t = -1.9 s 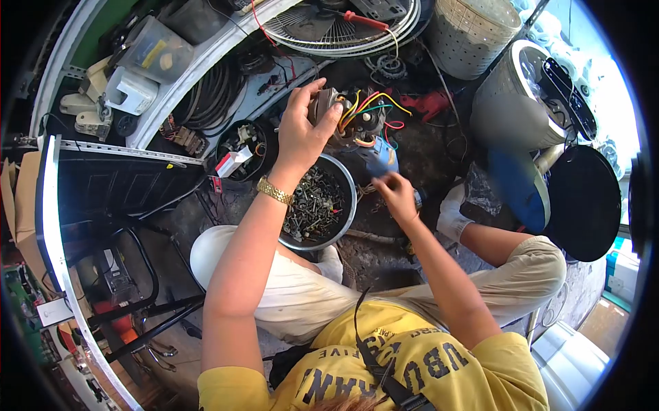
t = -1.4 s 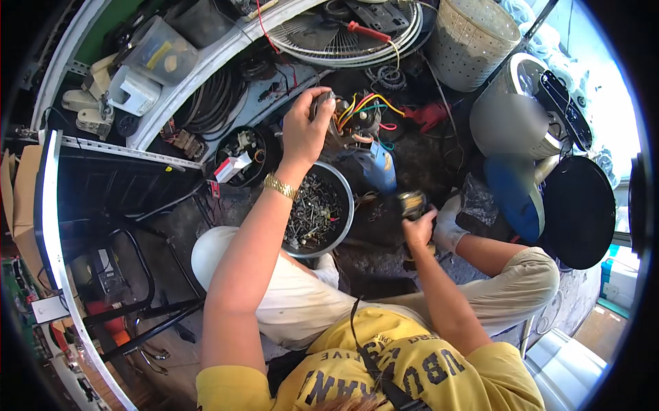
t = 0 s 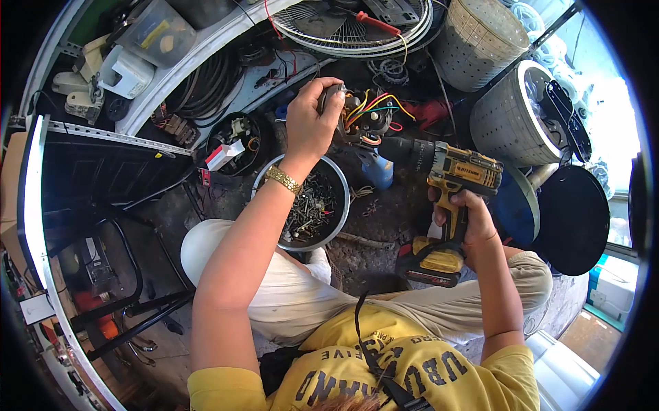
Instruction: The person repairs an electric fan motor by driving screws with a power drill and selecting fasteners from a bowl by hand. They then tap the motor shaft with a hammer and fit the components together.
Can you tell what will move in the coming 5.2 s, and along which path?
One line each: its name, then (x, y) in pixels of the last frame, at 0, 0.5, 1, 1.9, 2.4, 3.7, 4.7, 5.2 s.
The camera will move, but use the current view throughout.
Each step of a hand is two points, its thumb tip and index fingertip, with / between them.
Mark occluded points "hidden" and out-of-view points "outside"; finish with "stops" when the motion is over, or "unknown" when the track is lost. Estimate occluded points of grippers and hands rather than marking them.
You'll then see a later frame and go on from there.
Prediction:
fan motor with colored wires and blue neck: (358, 118) (359, 117) (362, 117) (368, 117) (372, 117) (363, 98) (357, 95) (358, 98)
yellow and black cordless drill: (453, 193) (457, 184) (460, 189) (462, 188) (463, 188) (378, 215) stops
right hand: (455, 199)/(437, 176) (457, 190)/(440, 168) (451, 202)/(440, 174) (454, 196)/(443, 174) (460, 187)/(445, 177) (395, 156)/(397, 145) (380, 127)/(382, 121) (395, 116)/(392, 116)

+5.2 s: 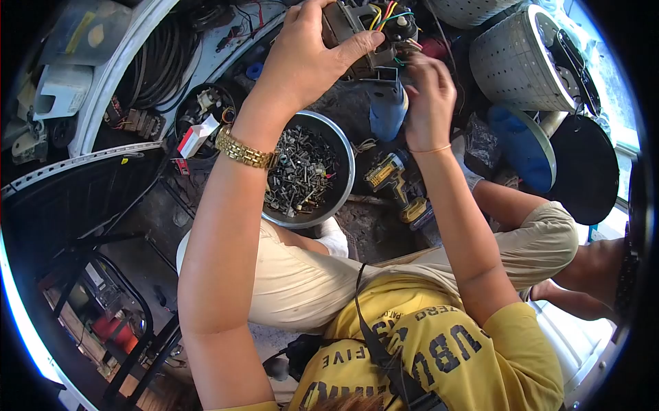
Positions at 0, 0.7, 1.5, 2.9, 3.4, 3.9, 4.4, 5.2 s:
fan motor with colored wires and blue neck: (371, 39) (358, 35) (365, 34) (383, 36) (383, 37) (387, 37) (383, 38) (365, 34)
yellow and black cordless drill: (397, 184) (397, 184) (397, 184) (397, 184) (397, 184) (397, 184) (397, 184) (465, 182)
long metal screw: hidden hidden (329, 151) (386, 68) (396, 64) (395, 67) hidden hidden
left hand: (385, 34)/(328, 2) (375, 29)/outside (374, 40)/(321, 5) (397, 36)/(344, 2) (390, 32)/(346, 1) (392, 32)/(353, 2) (385, 36)/(351, 5) outside/(340, 0)
right hand: (415, 60)/(409, 60) (294, 149)/(288, 147) (337, 153)/(336, 140) (385, 78)/(390, 69) (402, 71)/(408, 63) (401, 76)/(407, 68) (395, 147)/(422, 116) (454, 183)/(459, 169)

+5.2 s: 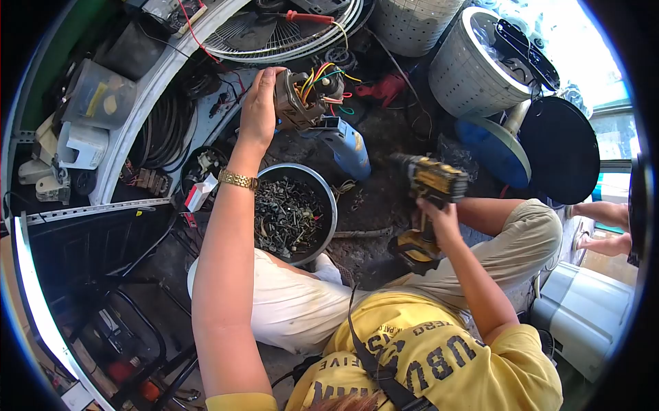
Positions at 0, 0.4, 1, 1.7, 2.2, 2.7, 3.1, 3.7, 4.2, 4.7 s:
fan motor with colored wires and blue neck: (307, 97) (318, 99) (317, 102) (321, 107) (322, 107) (326, 109) (328, 108) (308, 99) (313, 100) (314, 100)
yellow and black cordless drill: (429, 199) (437, 177) (430, 166) (427, 158) (428, 156) (431, 160) (434, 170) (373, 218) (366, 216) (366, 216)
long metal screw: hidden hidden hidden hidden hidden hidden hidden hidden (323, 132) (335, 118)
left hand: (266, 68)/(285, 72) (285, 69)/(294, 73) (289, 77)/(293, 75) (292, 83)/(297, 79) (292, 83)/(297, 79) (297, 84)/(300, 80) (300, 81)/(302, 79) (302, 91)/(282, 74) (307, 95)/(288, 78) (310, 90)/(291, 73)
right hand: (418, 202)/(422, 189) (434, 185)/(417, 166) (422, 175)/(410, 156) (421, 170)/(408, 153) (420, 167)/(406, 150) (424, 158)/(413, 151) (430, 176)/(416, 155) (379, 227)/(372, 192) (331, 130)/(337, 119) (340, 114)/(344, 110)

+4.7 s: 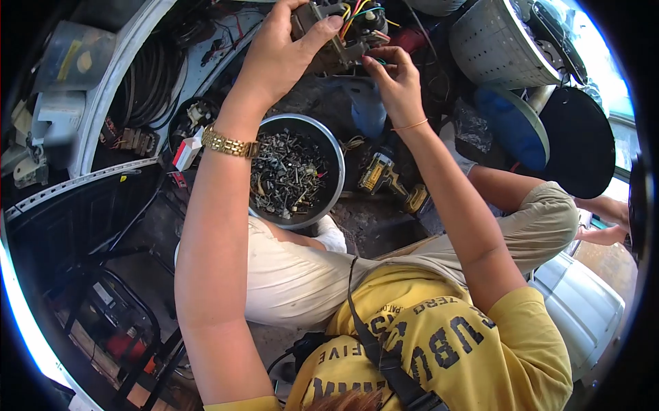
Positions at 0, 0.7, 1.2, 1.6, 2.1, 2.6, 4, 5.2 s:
fan motor with colored wires and blue neck: (342, 36) (343, 40) (340, 44) (338, 44) (339, 41) (329, 40) stops
left hand: (342, 21)/(311, 4) (344, 14)/(311, 7) (346, 15)/(314, 7) (338, 12)/(311, 7) (340, 13)/(308, 9) (328, 13)/(301, 9) (332, 14)/(302, 10) (327, 13)/(298, 12)
right hand: (364, 59)/(368, 56) (380, 49)/(376, 48) (333, 143)/(337, 125) (313, 177)/(306, 173) (284, 203)/(273, 204) (316, 149)/(304, 137) (306, 159)/(294, 139) (327, 150)/(319, 149)

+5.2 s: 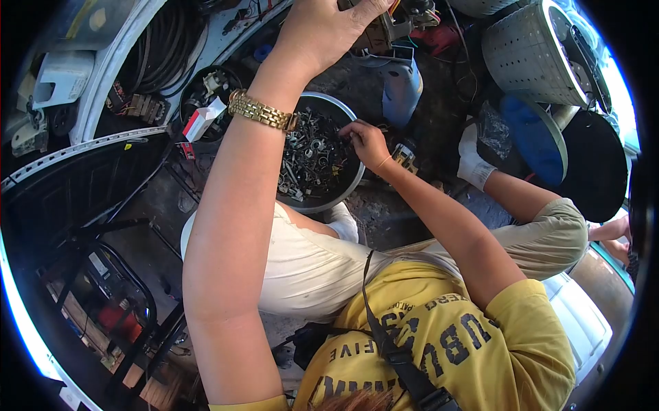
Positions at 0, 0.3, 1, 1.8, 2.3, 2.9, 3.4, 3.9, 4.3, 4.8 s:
yellow and black cordless drill: (404, 159) (404, 159) (404, 159) (404, 159) (404, 159) (404, 159) (404, 159) (404, 159) (405, 170) (450, 187)
long metal screw: hidden hidden hidden hidden (404, 92) (407, 59) (418, 53) hidden hidden hidden
left hand: outside outside outside outside (399, 4)/outside (412, 10)/outside (405, 5)/outside (396, 3)/outside (397, 6)/outside outside
right hand: (352, 135)/(343, 133) (358, 144)/(349, 143) (340, 156)/(331, 156) (341, 155)/(337, 152) (409, 97)/(419, 77) (410, 61)/(453, 32) (428, 56)/(482, 35) (415, 98)/(449, 57) (402, 192)/(417, 154) (448, 201)/(450, 165)

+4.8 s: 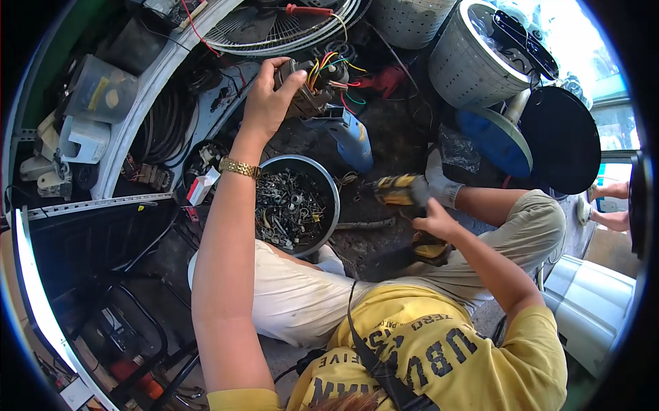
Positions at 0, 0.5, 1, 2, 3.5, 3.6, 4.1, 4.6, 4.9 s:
fan motor with colored wires and blue neck: (314, 84) (314, 89) (313, 91) (315, 97) (294, 176) (294, 176) (295, 176) (302, 176) (302, 175)
yellow and black cordless drill: (412, 210) (441, 163) (426, 149) (422, 138) (397, 218) (395, 219) (395, 217) (397, 220) (403, 219)
left hand: (304, 73)/(292, 64) (302, 72)/(290, 67) (303, 76)/(292, 70) (303, 82)/(291, 72) (279, 147)/(291, 151) (280, 147)/(291, 150) (280, 148)/(292, 152) (284, 148)/(297, 153) (287, 148)/(291, 152)
right hand: (410, 222)/(406, 191) (440, 170)/(424, 154) (427, 156)/(409, 142) (419, 151)/(402, 140) (380, 229)/(386, 188) (377, 230)/(384, 189) (375, 227)/(387, 186) (370, 232)/(386, 193) (375, 230)/(393, 192)

